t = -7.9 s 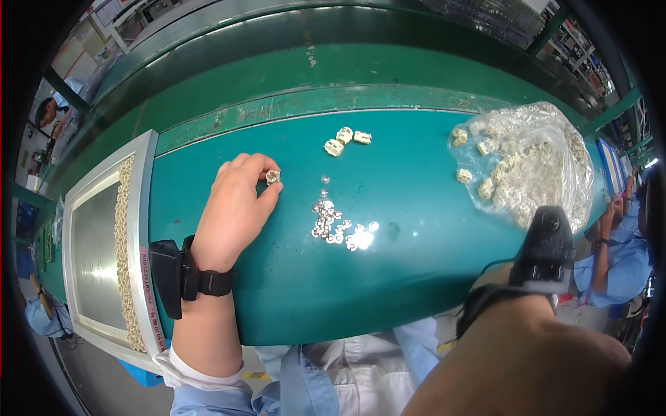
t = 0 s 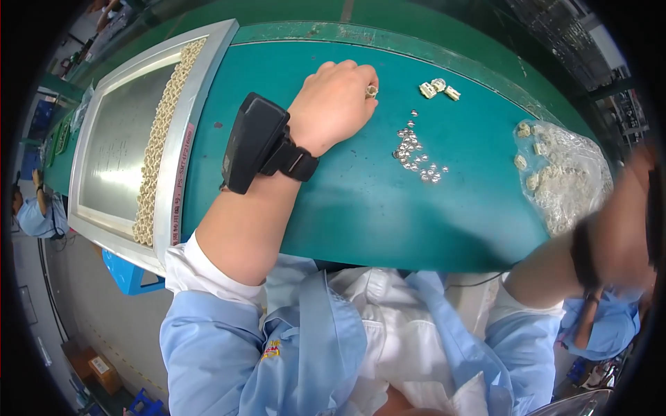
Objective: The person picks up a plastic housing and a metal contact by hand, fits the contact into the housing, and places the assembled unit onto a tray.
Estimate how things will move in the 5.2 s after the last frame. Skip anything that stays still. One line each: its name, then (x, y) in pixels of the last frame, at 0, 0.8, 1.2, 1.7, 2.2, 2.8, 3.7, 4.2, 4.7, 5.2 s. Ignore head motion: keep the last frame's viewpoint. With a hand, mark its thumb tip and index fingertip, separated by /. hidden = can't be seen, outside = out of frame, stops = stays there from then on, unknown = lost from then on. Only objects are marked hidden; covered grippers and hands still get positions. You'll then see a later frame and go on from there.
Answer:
cream plastic housing: (371, 92) (360, 94) (360, 95) (359, 95) (360, 94) (359, 95) (359, 95) (362, 96) (386, 112) (365, 98)
cream plastic housing: hidden hidden hidden hidden hidden (324, 110) (334, 90) (347, 94) stops
left hand: (367, 99)/(368, 87) (360, 103)/(357, 91) (362, 105)/(359, 91) (361, 104)/(357, 91) (360, 102)/(358, 89) (330, 102)/(325, 82) (335, 102)/(336, 83) (360, 111)/(357, 89) (375, 113)/(387, 104) (359, 105)/(359, 91)

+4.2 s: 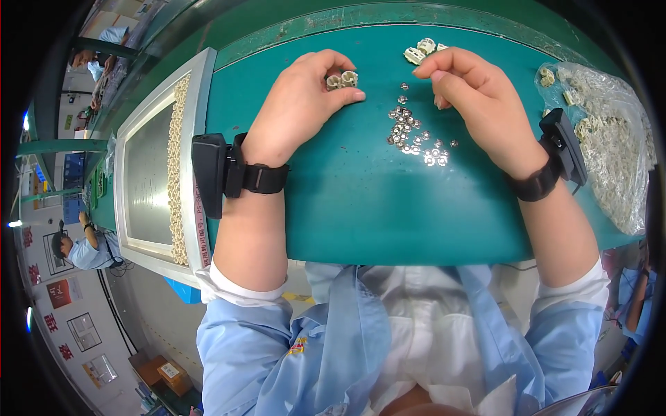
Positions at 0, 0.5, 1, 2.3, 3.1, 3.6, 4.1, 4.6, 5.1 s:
cream plastic housing: (350, 79) (376, 91) (352, 81) (170, 221) hidden hidden hidden hidden hidden
cream plastic housing: (414, 56) (414, 56) (414, 56) (414, 56) (414, 56) (414, 56) (418, 59) (399, 47) (380, 65)
left hand: (352, 96)/(344, 73) (366, 95)/(376, 81) (349, 90)/(344, 75) (173, 221)/(171, 216) (174, 221)/(182, 218) (177, 202)/(179, 188) (408, 62)/(402, 45) (410, 55)/(394, 29) (372, 52)/(389, 57)
right hand: (437, 80)/(419, 77) (435, 80)/(419, 79) (430, 87)/(416, 88) (428, 85)/(418, 86) (431, 84)/(419, 83) (465, 46)/(452, 43) (459, 55)/(455, 47) (461, 52)/(457, 49) (430, 92)/(423, 78)

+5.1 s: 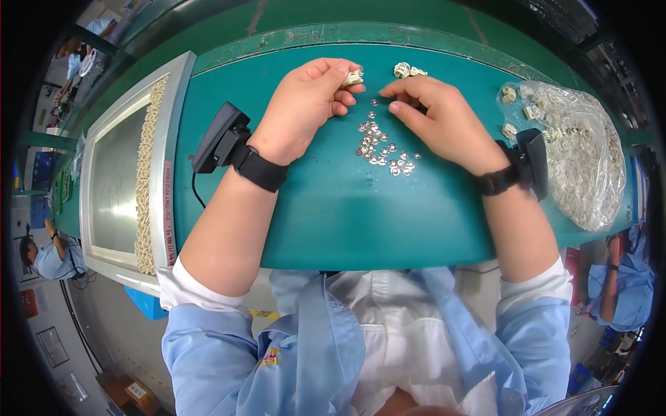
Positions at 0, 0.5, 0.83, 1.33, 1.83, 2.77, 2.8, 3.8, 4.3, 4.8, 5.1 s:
cream plastic housing: (353, 78) (359, 79) (368, 81) (383, 92) (389, 100) (402, 106) (402, 107) (342, 83) (339, 89) hidden hidden
cream plastic housing: (418, 73) (418, 73) (418, 73) (418, 73) (418, 73) (418, 73) (418, 73) (418, 73) (418, 82) (394, 105) (372, 78)
small round metal contact: (375, 102) (390, 108) (401, 112) (401, 106) (401, 100) hidden hidden hidden hidden hidden hidden
left hand: (346, 65)/(361, 71) (350, 63)/(367, 73) (360, 67)/(374, 73) (372, 73)/(390, 83) (380, 78)/(393, 87) (392, 113)/(388, 96) (392, 115)/(388, 97) (346, 94)/(347, 77) (343, 96)/(341, 75) (398, 121)/(398, 94) (383, 90)/(379, 72)
right hand: (396, 106)/(390, 93) (395, 116)/(399, 110) (403, 106)/(407, 105) (406, 107)/(397, 95) (407, 98)/(401, 92) (410, 104)/(407, 102) (410, 105)/(407, 103) (426, 77)/(429, 71) (420, 91)/(426, 72) (406, 106)/(398, 98) (404, 146)/(404, 126)

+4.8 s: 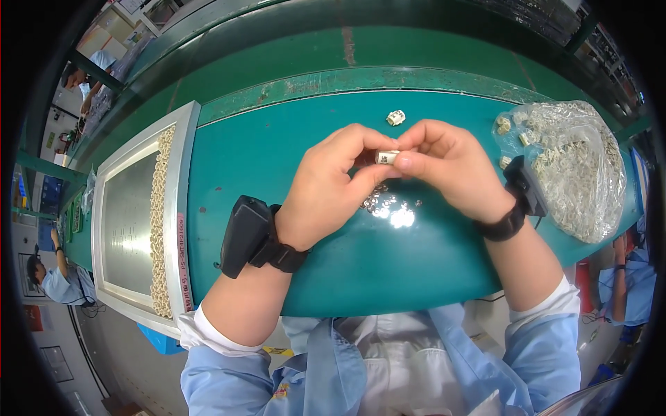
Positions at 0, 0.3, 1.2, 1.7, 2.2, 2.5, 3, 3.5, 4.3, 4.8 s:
cream plastic housing: (388, 158) (366, 134) (371, 139) (376, 145) (383, 141) (386, 151) (387, 147) (384, 144) (385, 156) (392, 156)
small round metal contact: hidden hidden hidden hidden hidden (395, 193) (398, 173) (401, 148) hidden hidden
left hand: (393, 172)/(392, 146) (377, 145)/(372, 125) (378, 144)/(377, 129) (384, 153)/(380, 137) (390, 148)/(392, 127) (387, 178)/(398, 154) (391, 154)/(394, 140) (377, 151)/(381, 138) (379, 163)/(383, 142) (377, 161)/(386, 151)
right hand: (399, 159)/(392, 149) (401, 194)/(400, 174) (399, 192)/(398, 184) (401, 194)/(401, 188) (399, 187)/(399, 181) (399, 188)/(399, 181) (399, 171)/(399, 164) (414, 153)/(402, 142) (397, 153)/(393, 153) (408, 149)/(395, 142)

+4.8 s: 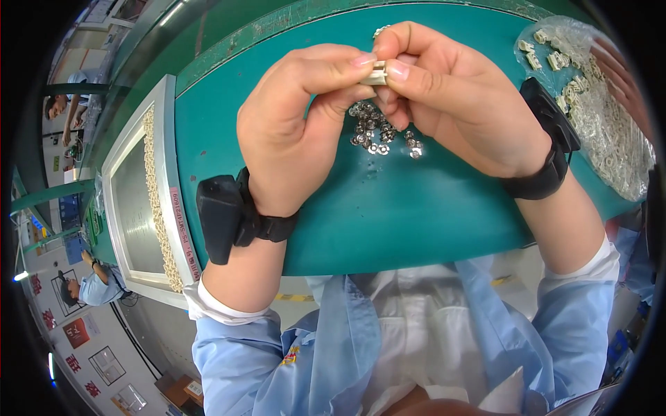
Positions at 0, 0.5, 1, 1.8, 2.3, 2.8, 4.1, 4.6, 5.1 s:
cream plastic housing: (374, 74) (366, 75) (331, 53) (298, 79) hidden hidden hidden hidden hidden
cream plastic housing: (381, 31) (381, 31) (381, 31) (388, 57) (387, 67) (363, 77) (361, 60) (374, 76) (380, 94)
left hand: (359, 85)/(364, 68) (358, 87)/(354, 64) (345, 68)/(334, 37) (282, 60)/(281, 49) (354, 73)/(356, 55) (379, 101)/(372, 75) (374, 73)/(375, 38) (375, 89)/(373, 66) (380, 107)/(375, 73)
right hand: (392, 60)/(375, 56) (396, 72)/(379, 57) (396, 59)/(384, 39) (406, 62)/(386, 42) (398, 74)/(387, 55) (395, 69)/(384, 63) (403, 67)/(389, 65) (396, 68)/(392, 61) (393, 96)/(402, 90)

